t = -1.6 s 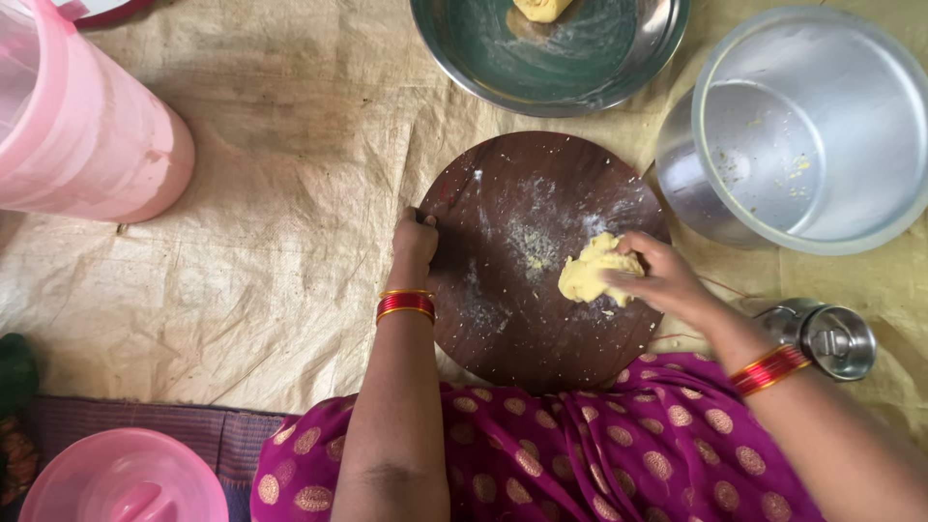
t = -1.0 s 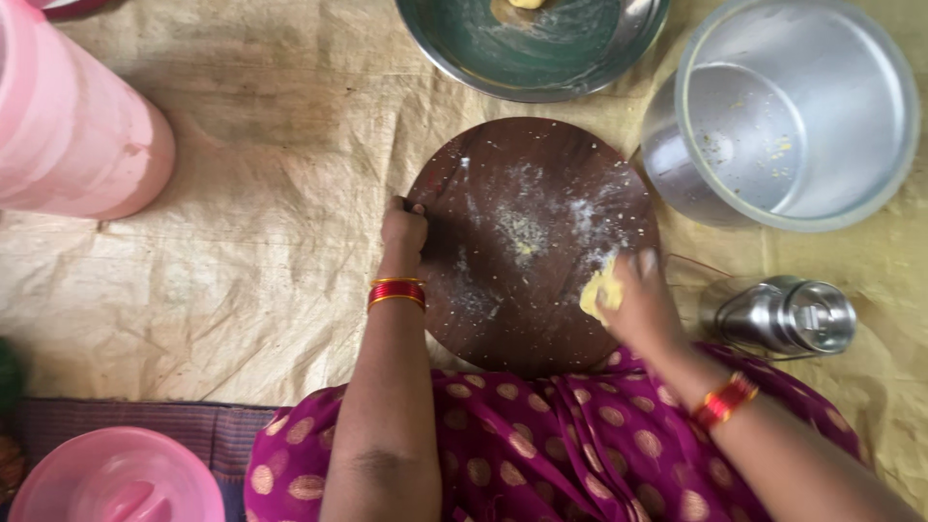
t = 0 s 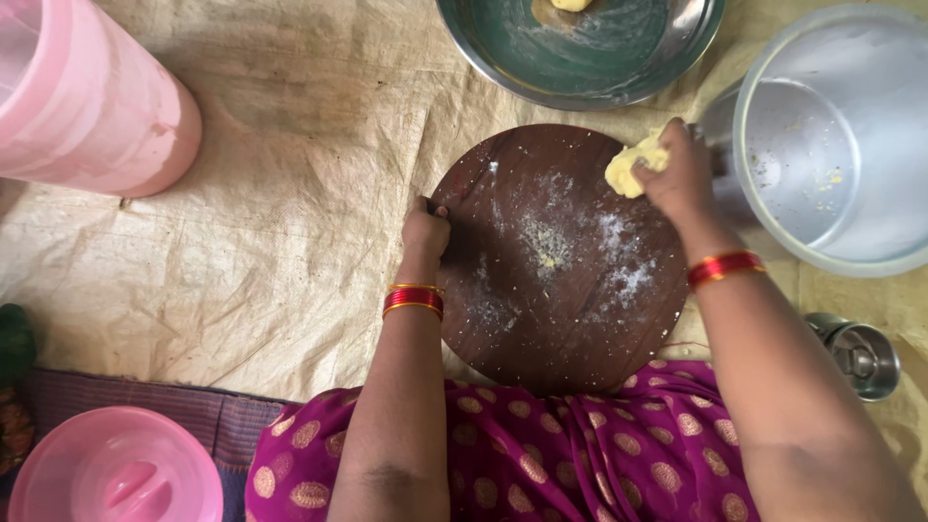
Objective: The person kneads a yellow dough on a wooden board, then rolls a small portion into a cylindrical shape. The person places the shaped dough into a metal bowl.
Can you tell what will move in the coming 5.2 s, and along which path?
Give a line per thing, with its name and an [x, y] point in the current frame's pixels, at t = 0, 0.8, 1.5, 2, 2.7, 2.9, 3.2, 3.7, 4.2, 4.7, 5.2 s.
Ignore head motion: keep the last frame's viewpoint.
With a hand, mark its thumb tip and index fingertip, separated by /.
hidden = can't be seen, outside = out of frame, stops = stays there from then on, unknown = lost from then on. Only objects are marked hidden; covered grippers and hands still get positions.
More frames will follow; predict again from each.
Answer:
small yellow dough piece: [638, 165] [533, 269] [503, 323] [594, 261] [542, 228] [538, 225] [570, 277] [561, 274] [547, 243] [554, 254] [571, 167]
left hand: [443, 208]/[433, 209] [440, 206]/[429, 204] [450, 205]/[436, 208] [445, 206]/[433, 209] [445, 213]/[433, 209] [442, 208]/[431, 208] [445, 207]/[424, 193] [487, 215]/[436, 186] stops
right hand: [640, 161]/[669, 138] [525, 290]/[541, 264] [503, 347]/[502, 306] [588, 284]/[611, 242] [521, 228]/[534, 201] [526, 259]/[537, 201] [579, 343]/[560, 305] [534, 310]/[533, 259] [502, 214]/[534, 198] [533, 297]/[532, 235] [554, 150]/[568, 143]

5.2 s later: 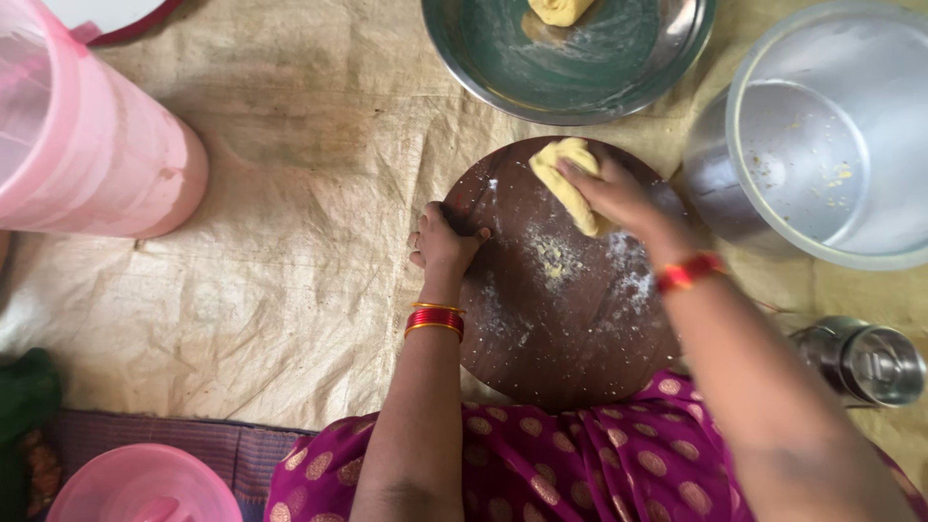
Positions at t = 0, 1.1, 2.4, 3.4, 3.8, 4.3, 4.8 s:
small yellow dough piece: [570, 183] [614, 257] [603, 279] [606, 284] [611, 287] [573, 281] [539, 248]
right hand: [552, 168]/[566, 158] [556, 272]/[536, 249] [619, 315]/[587, 300] [617, 299]/[586, 282] [621, 346]/[610, 276] [568, 332]/[539, 277] [508, 255]/[528, 224]

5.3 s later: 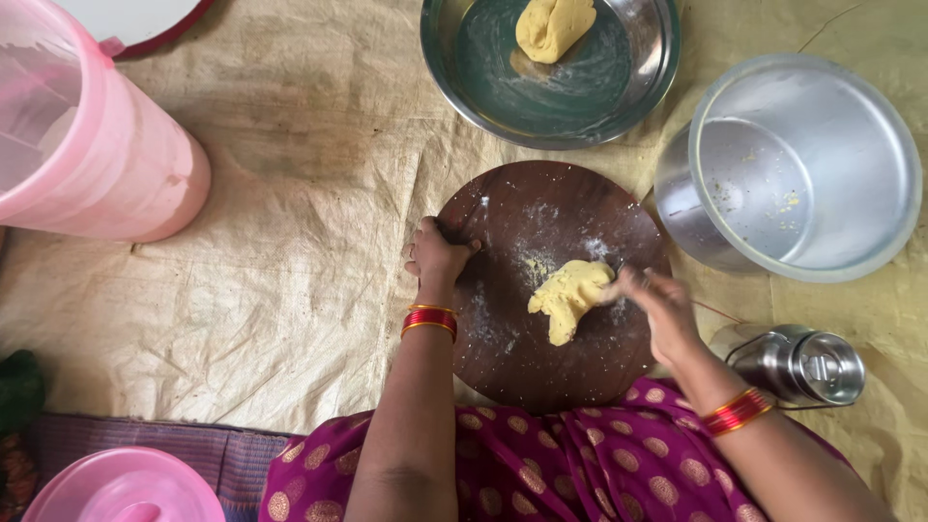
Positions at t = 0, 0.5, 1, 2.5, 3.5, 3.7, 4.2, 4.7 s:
small yellow dough piece: [570, 296] [532, 272] [528, 263] [569, 300] [532, 260] [529, 222] [576, 282] [548, 268]
right hand: [629, 273]/[610, 286] [496, 268]/[524, 250] [512, 264]/[528, 230] [541, 307]/[603, 253] [492, 276]/[520, 240] [493, 194]/[525, 204] [612, 305]/[592, 311] [525, 239]/[548, 219]

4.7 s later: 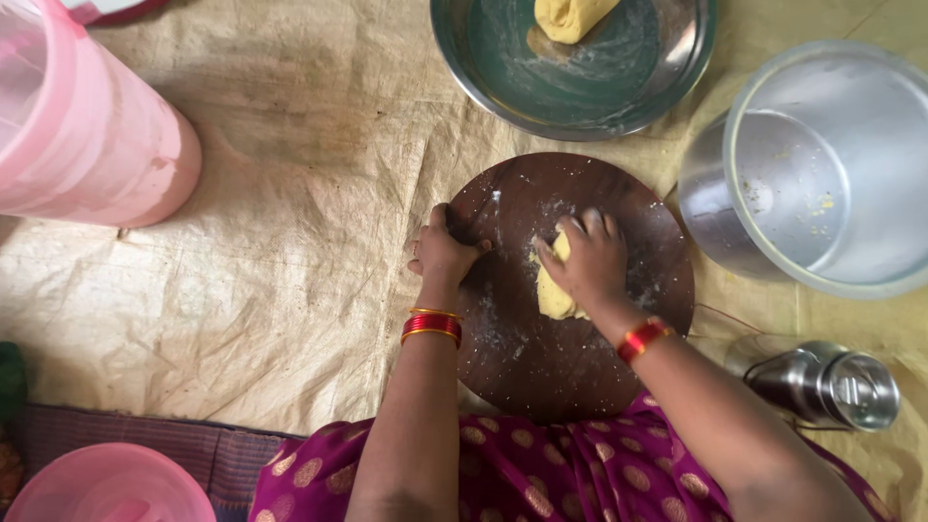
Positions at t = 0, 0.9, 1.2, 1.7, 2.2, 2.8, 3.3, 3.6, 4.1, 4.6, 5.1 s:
small yellow dough piece: [561, 276] [533, 246] [533, 207] [585, 290] [549, 267] [582, 268] [571, 284] [569, 260] [560, 275] [541, 257] [575, 298]
right hand: [538, 243]/[564, 222] [499, 255]/[535, 226] [503, 180]/[543, 194] [633, 274]/[636, 285] [524, 255]/[564, 240] [570, 342]/[582, 272] [551, 298]/[572, 258] [570, 233]/[583, 245] [532, 321]/[527, 260] [499, 228]/[522, 230] [615, 330]/[600, 336]

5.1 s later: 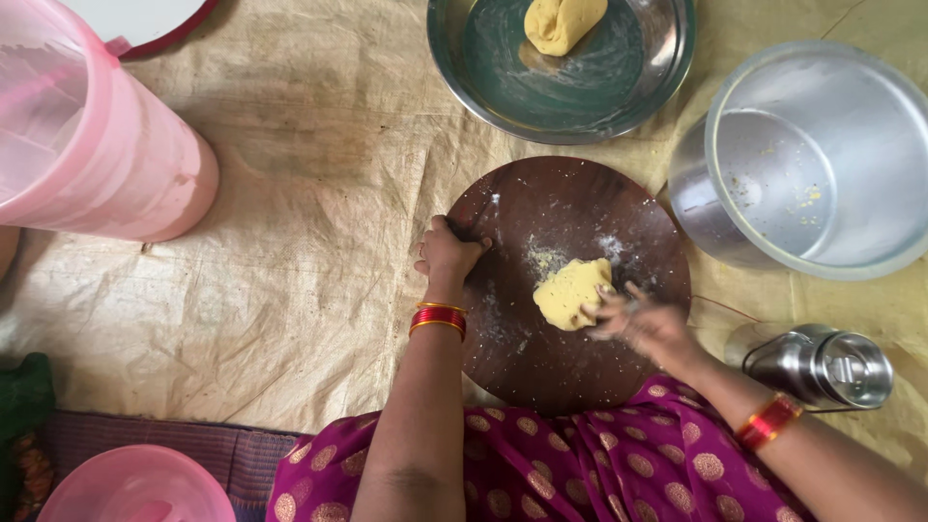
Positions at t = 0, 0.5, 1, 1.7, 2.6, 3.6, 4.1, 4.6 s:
small yellow dough piece: [573, 293] [534, 261] [579, 261] [595, 284] [609, 296] [597, 301] [594, 293] [538, 274]
right hand: [612, 321]/[598, 327] [515, 232]/[527, 228] [577, 290]/[581, 253] [559, 308]/[562, 259] [611, 333]/[608, 288] [587, 285]/[564, 257] [573, 329]/[582, 273] [513, 287]/[531, 254]

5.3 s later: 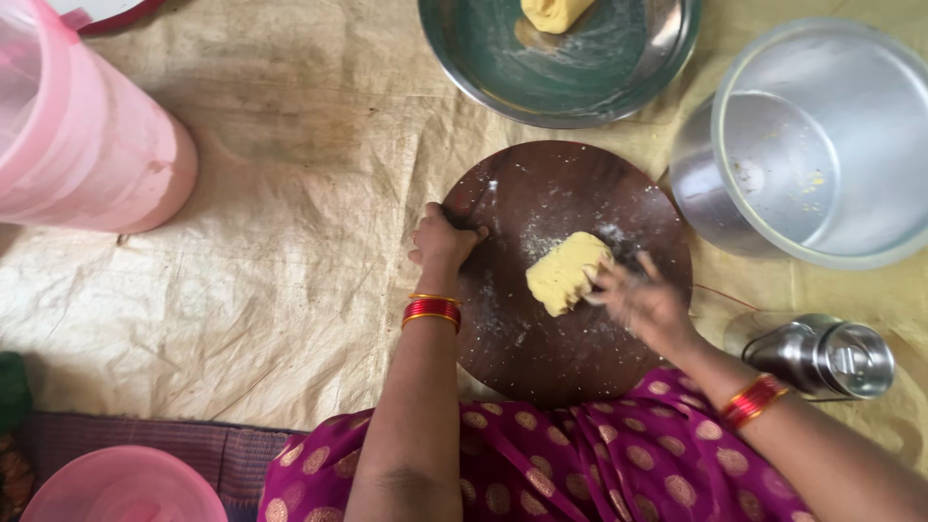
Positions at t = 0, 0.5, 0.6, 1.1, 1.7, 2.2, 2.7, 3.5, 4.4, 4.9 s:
small yellow dough piece: [567, 273] [532, 236] [534, 229] [559, 277] [547, 239] [579, 296] [553, 258] [569, 266] stops
left hand: [489, 232]/[443, 212] [487, 240]/[443, 213] [487, 238]/[441, 212] [490, 236]/[441, 210] [478, 229]/[444, 212] [476, 228]/[440, 213] [477, 232]/[444, 215] [474, 230]/[440, 215] [473, 231]/[437, 216] [466, 206]/[436, 195]
right hand: [620, 304]/[629, 260] [521, 189]/[540, 207] [526, 161]/[539, 189] [556, 316]/[569, 281] [486, 223]/[511, 218] [622, 304]/[614, 288] [513, 220]/[539, 220] [589, 236]/[586, 248] [622, 244]/[621, 232] [608, 244]/[601, 250]

